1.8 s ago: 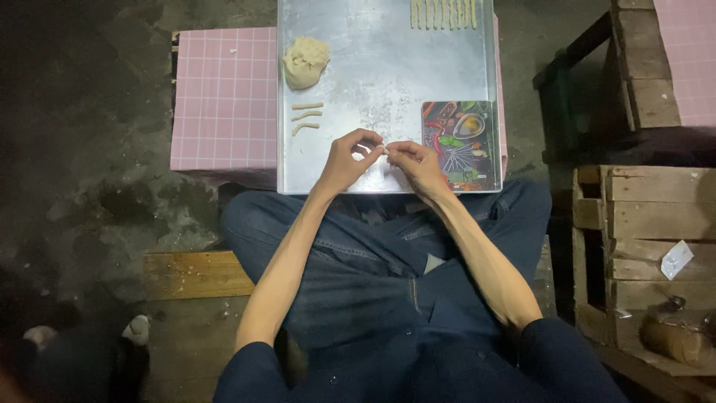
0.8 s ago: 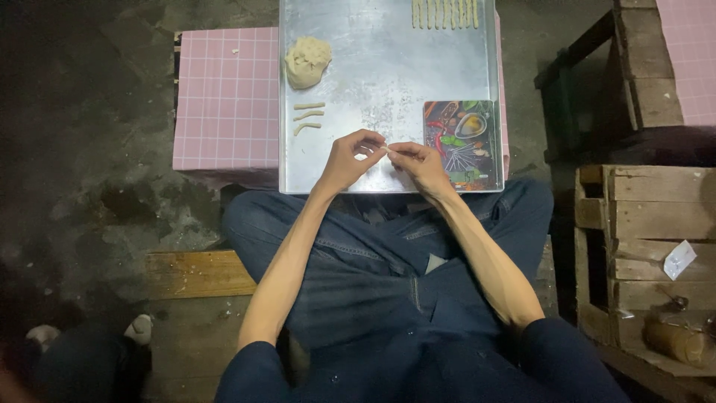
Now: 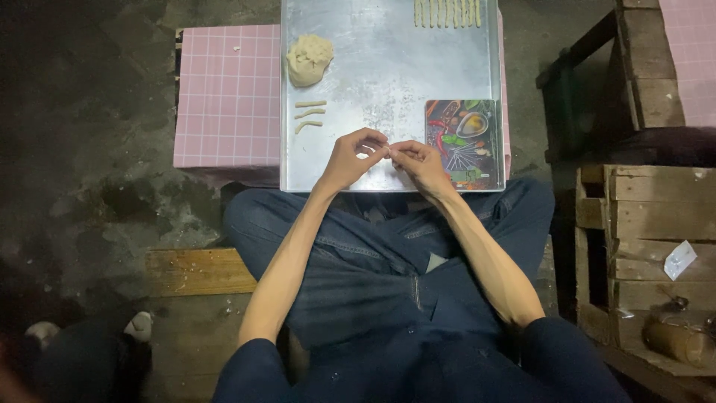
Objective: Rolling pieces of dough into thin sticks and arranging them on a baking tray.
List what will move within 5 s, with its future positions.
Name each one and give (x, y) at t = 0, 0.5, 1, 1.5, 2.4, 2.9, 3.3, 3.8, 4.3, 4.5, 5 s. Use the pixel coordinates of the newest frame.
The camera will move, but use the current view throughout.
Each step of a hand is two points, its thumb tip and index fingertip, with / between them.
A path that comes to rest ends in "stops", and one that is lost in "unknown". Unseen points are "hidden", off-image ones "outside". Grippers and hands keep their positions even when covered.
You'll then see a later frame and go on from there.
twisted dough stick: (388, 149) (389, 149) (389, 149) (388, 149) (415, 105) (393, 74) (385, 45) (385, 35) (387, 33) stops
left hand: (388, 152)/(385, 141) (388, 154)/(385, 142) (386, 150)/(386, 143) (384, 153)/(386, 143) (413, 94)/(410, 86) (395, 54)/(387, 47) (380, 34)/(382, 24) (378, 19)/(383, 14) (382, 22)/(380, 24) (380, 19)/(383, 23) (374, 26)/(379, 30)
right hand: (391, 153)/(390, 148) (387, 157)/(392, 147) (387, 155)/(390, 147) (400, 147)/(390, 147) (418, 111)/(419, 101) (416, 112)/(417, 104) (471, 111)/(470, 106) (466, 116)/(464, 111) stops

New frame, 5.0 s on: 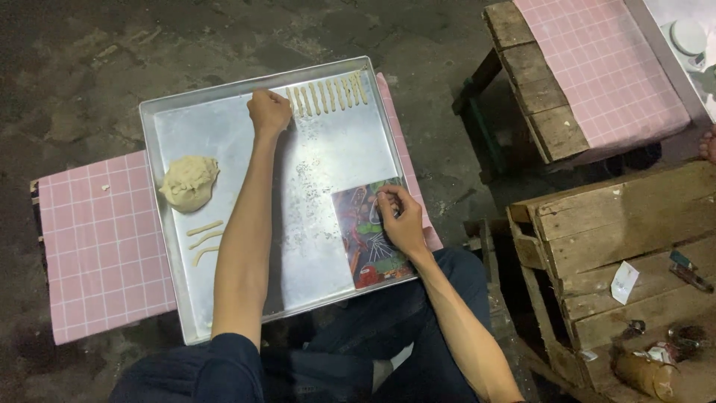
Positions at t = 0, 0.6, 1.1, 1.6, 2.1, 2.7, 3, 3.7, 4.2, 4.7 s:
thin dough strip: (206, 252) (206, 252) (206, 252) (206, 252) (206, 252) (206, 252) (202, 254) (194, 257) (290, 245) (364, 221)
left hand: (273, 101)/(280, 104) (275, 106)/(282, 107) (280, 94)/(281, 90) (287, 105)/(279, 95) (292, 119)/(283, 107) (289, 126)/(280, 119) (235, 157)/(227, 151) (125, 237)/(121, 232) (129, 234)/(126, 229) (142, 237)/(142, 233)
right hand: (381, 196)/(378, 192) (381, 197)/(378, 194) (380, 196)/(377, 193) (379, 196)/(376, 194) (377, 196)/(375, 194) (378, 193)/(376, 190) (359, 208)/(359, 203) (201, 253)/(207, 252) (281, 246)/(283, 239) (392, 219)/(392, 214)

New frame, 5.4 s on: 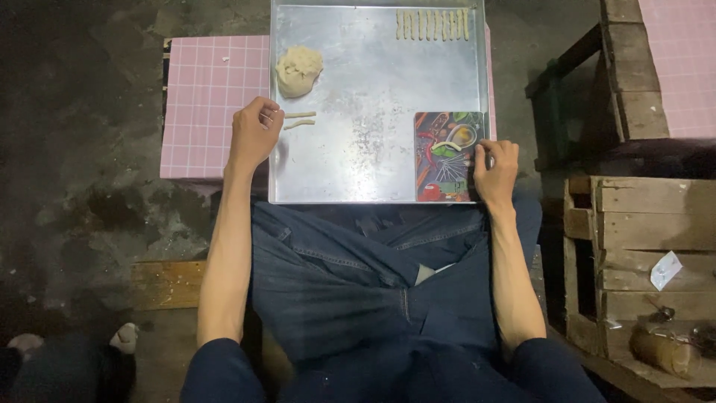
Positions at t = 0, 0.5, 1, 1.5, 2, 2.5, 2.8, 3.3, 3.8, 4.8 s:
thin dough strip: (445, 144) (447, 144) (429, 143) (360, 151) (363, 154) (359, 141) (358, 118) (359, 123) (368, 153) (366, 148)
right hand: (479, 147)/(479, 146) (460, 149)/(469, 143) (426, 144)/(429, 142) (360, 154)/(359, 153) (379, 157)/(374, 149) (341, 162)/(359, 139) (336, 115)/(356, 91) (341, 122)/(359, 96) (361, 180)/(371, 157) (337, 96)/(354, 65)

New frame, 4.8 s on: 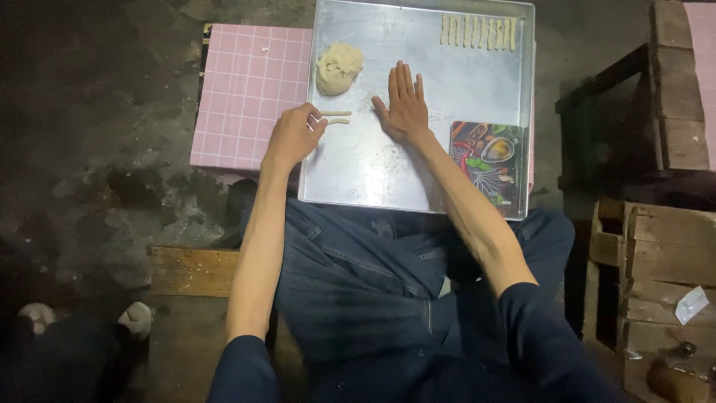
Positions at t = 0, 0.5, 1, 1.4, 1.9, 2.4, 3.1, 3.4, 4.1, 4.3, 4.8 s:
thin dough strip: (400, 153) (399, 151) (404, 155) (400, 147) (395, 138) (406, 161) (395, 123) (395, 129) (401, 160) (397, 144) (393, 124)
right hand: (375, 97)/(395, 67) (383, 172)/(398, 147) (381, 183)/(391, 159) (359, 128)/(376, 103) (365, 149)/(378, 122) (392, 200)/(397, 174) (350, 127)/(366, 98) (354, 143)/(368, 114) (396, 184)/(408, 161) (387, 154)/(402, 130) (380, 115)/(399, 91)

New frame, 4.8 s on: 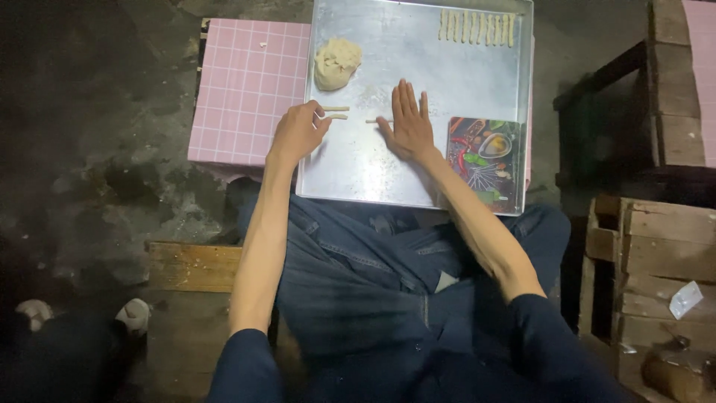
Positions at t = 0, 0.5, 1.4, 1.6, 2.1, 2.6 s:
thin dough strip: (390, 122) (401, 156) (400, 158) (402, 157) stops
left hand: (326, 121)/(320, 117) (327, 122)/(321, 117) (378, 168)/(374, 159) (375, 164)/(375, 163) (383, 157)/(383, 149) (393, 151)/(394, 143)
right hand: (377, 114)/(397, 89) (406, 185)/(415, 159) (425, 156)/(425, 151) (423, 156)/(424, 154) (425, 158)/(425, 156) (419, 163)/(419, 156)

